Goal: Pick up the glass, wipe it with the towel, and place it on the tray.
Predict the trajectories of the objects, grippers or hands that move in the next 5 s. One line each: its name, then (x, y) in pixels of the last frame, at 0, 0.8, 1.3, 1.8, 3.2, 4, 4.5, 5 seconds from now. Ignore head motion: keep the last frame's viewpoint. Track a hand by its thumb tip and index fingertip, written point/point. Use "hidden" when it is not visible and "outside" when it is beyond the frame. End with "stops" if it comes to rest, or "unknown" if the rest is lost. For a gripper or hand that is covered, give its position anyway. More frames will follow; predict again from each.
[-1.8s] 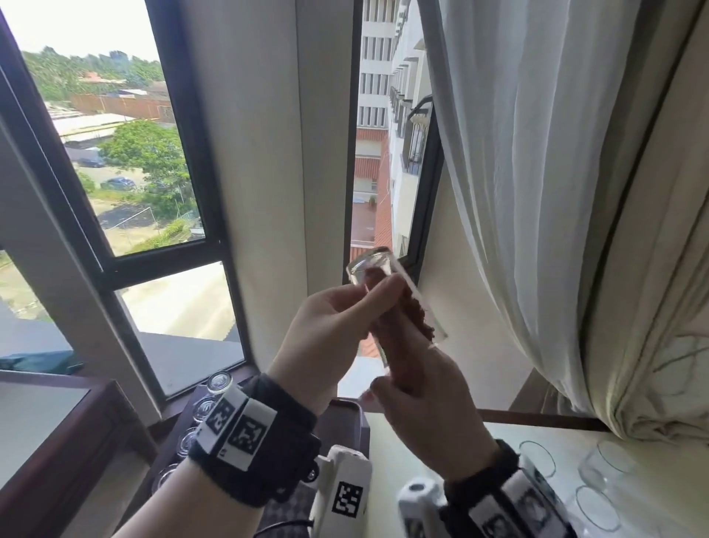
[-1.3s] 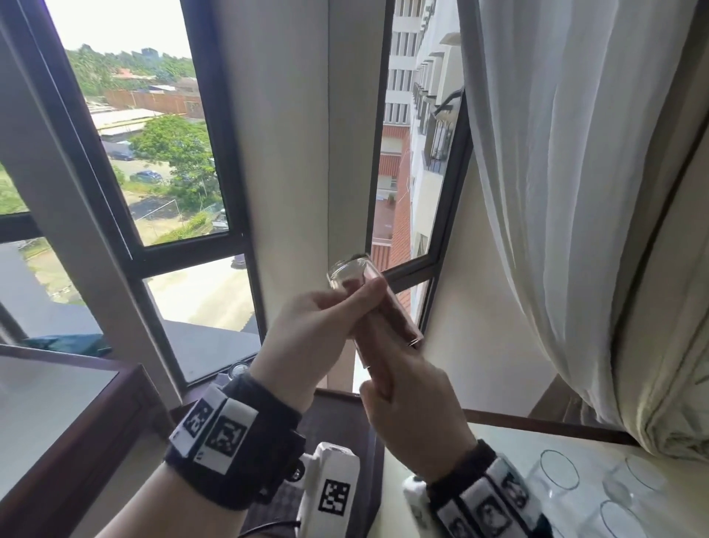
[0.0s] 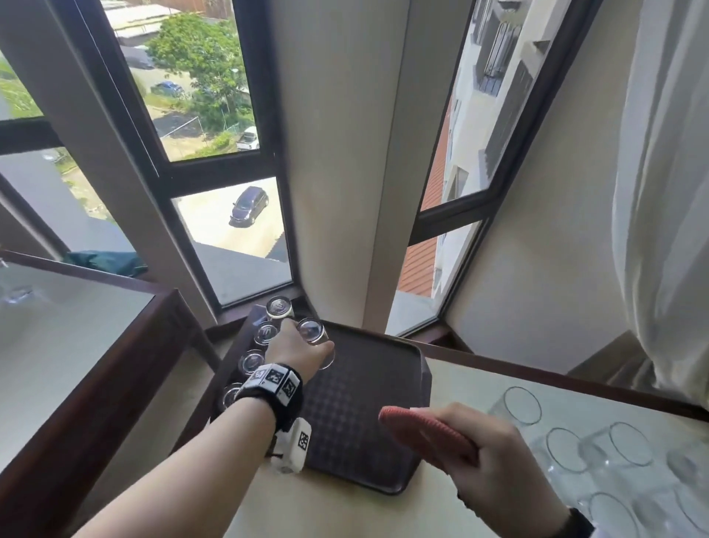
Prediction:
clear drinking glass: (316, 341) (318, 322) stops
clear drinking glass: (514, 414) (514, 414) (514, 414) (514, 414) (588, 280) (676, 173) (643, 246) (606, 224)
red towel: (427, 435) (547, 479) (600, 499) outside outside outside outside outside
left hand: (333, 344)/(304, 333) (330, 330)/(305, 316) (413, 368)/(375, 344) (527, 434)/(520, 386) (651, 200)/(578, 222) outside outside/(653, 202) outside/(626, 164)
right hand: (420, 436)/(408, 413) (540, 480)/(539, 454) (588, 490)/(593, 472) (666, 528)/(665, 512) outside/(692, 242) outside/(703, 276) outside (704, 354)/outside

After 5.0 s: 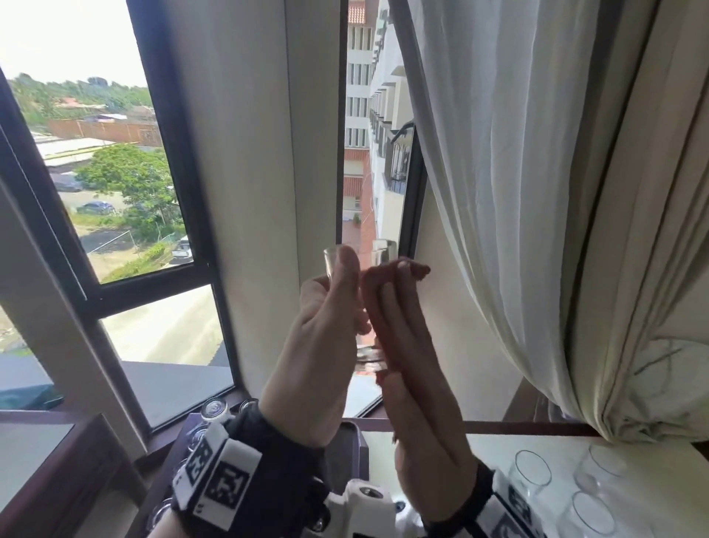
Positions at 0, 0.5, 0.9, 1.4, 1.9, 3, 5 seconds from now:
clear drinking glass: (362, 305) (353, 287) (395, 332) (381, 320) (381, 320) (390, 343) (377, 317)
red towel: (390, 316) (377, 322) (399, 309) (422, 295) (414, 309) (429, 307) (419, 313)
left hand: (349, 242)/(379, 273) (342, 226)/(411, 275) (400, 286)/(395, 305) (374, 277)/(389, 296) (362, 268)/(386, 293) (381, 277)/(402, 296) (350, 256)/(383, 274)
right hand: (386, 358)/(377, 287) (375, 367)/(363, 296) unknown

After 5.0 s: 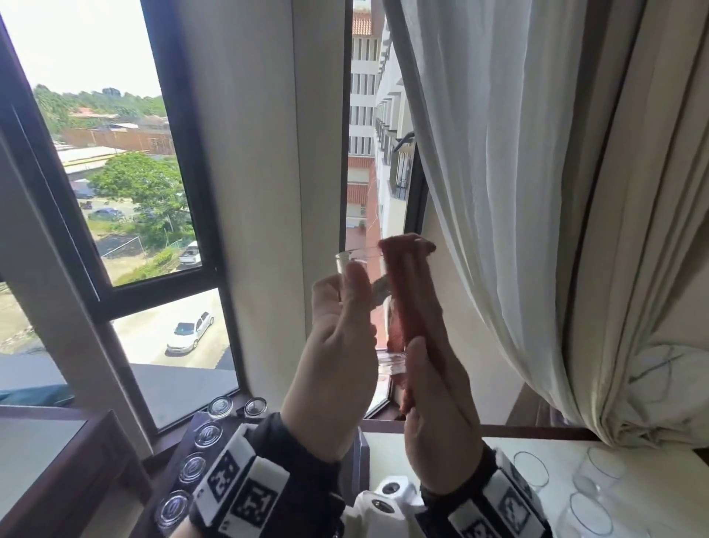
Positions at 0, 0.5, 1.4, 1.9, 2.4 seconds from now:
clear drinking glass: (372, 311) (390, 329) (365, 301) stops
red towel: (409, 305) (426, 304) (406, 325) (396, 335) (397, 333)
left hand: (347, 255)/(379, 273) (397, 304)/(389, 309) (334, 247)/(363, 265) (403, 286)/(363, 283) (345, 255)/(379, 271)
right hand: (417, 340)/(383, 304) (401, 336)/(407, 304) unknown

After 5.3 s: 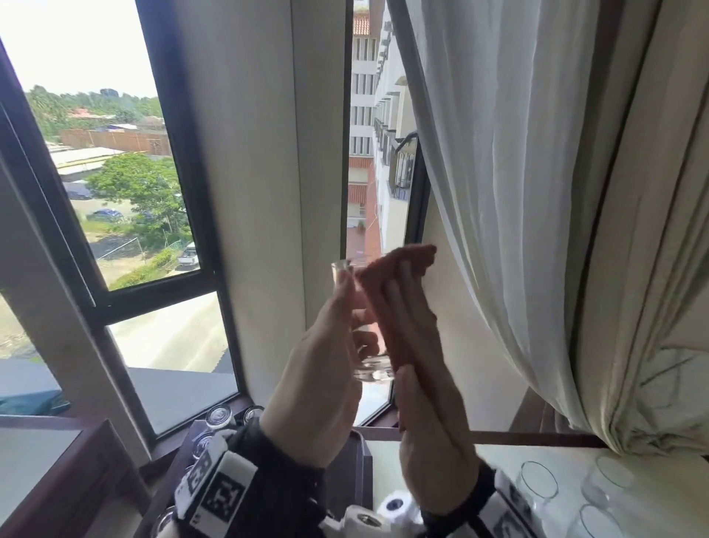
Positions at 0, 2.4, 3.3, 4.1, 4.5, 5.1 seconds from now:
clear drinking glass: (366, 319) (369, 308) (373, 315) (366, 337) (378, 340) (363, 336)
red towel: (393, 305) (408, 287) (426, 328) (422, 313) (428, 348) (418, 351)
left hand: (346, 270)/(389, 291) (332, 263)/(380, 268) (381, 359)/(337, 285) (392, 379)/(359, 319) (394, 379)/(359, 322) (379, 378)/(345, 321)
right hand: (400, 353)/(388, 289) (416, 316)/(388, 271) (430, 319)/(409, 305) (405, 353)/(396, 301) (464, 333)/(412, 331) (424, 347)/(397, 314)

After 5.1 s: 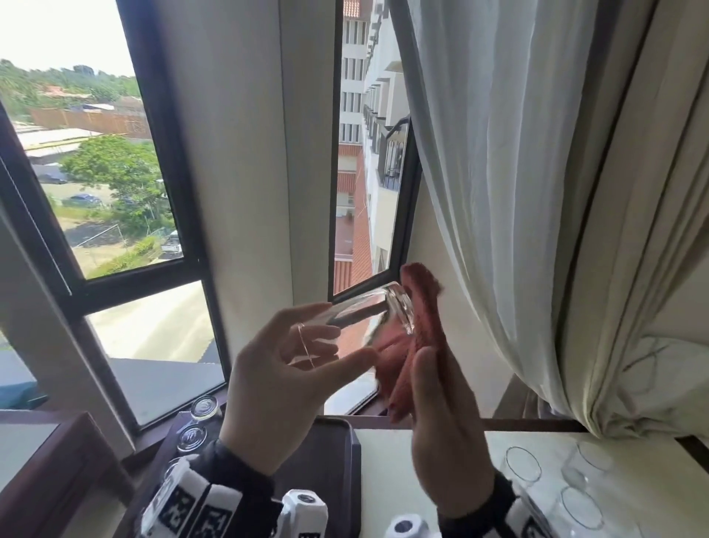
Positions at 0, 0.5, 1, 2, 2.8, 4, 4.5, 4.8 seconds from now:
clear drinking glass: (354, 326) (353, 326) (368, 342) (386, 268) (377, 291) (357, 304) (378, 303) (387, 322)
red towel: (412, 342) (408, 347) (421, 334) (426, 321) (379, 295) (393, 340) (383, 362) (383, 372)
left hand: (371, 370)/(335, 311) (366, 376)/(332, 310) (389, 387)/(346, 330) (405, 286)/(414, 298) (409, 303)/(387, 343) (385, 270)/(392, 320) (378, 290)/(391, 317) (388, 318)/(391, 330)
right hand: (419, 338)/(390, 303) (423, 352)/(390, 318) (457, 317)/(417, 306) (380, 365)/(385, 294) (365, 354)/(349, 329) (357, 379)/(344, 327) (340, 384)/(345, 307) (334, 404)/(345, 331)

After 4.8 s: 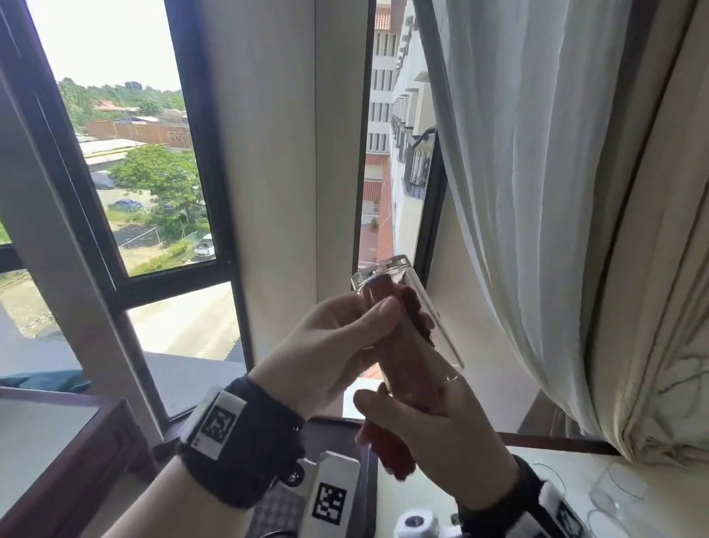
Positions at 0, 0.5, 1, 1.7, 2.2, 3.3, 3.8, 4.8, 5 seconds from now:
clear drinking glass: (407, 319) (400, 325) (391, 311) (358, 325) (307, 320) (254, 454) (257, 443) (265, 441) (265, 441)
red towel: (401, 366) (395, 375) (425, 336) (371, 332) (329, 334) (324, 494) (377, 501) (497, 523) (538, 536)
left hand: (408, 315)/(411, 328) (394, 311)/(412, 321) (374, 286)/(407, 331) (389, 319)/(385, 339) (332, 322)/(336, 348) (276, 464)/(249, 450) (272, 451)/(249, 433) (285, 439)/(239, 425) outside/(385, 483)
right hand: (354, 394)/(366, 326) (368, 401)/(361, 336) (391, 355)/(389, 320) (364, 393)/(336, 336) (328, 393)/(295, 332) (327, 493)/(308, 465) (378, 508)/(364, 480) (495, 518)/(486, 488) (533, 521)/(530, 500)

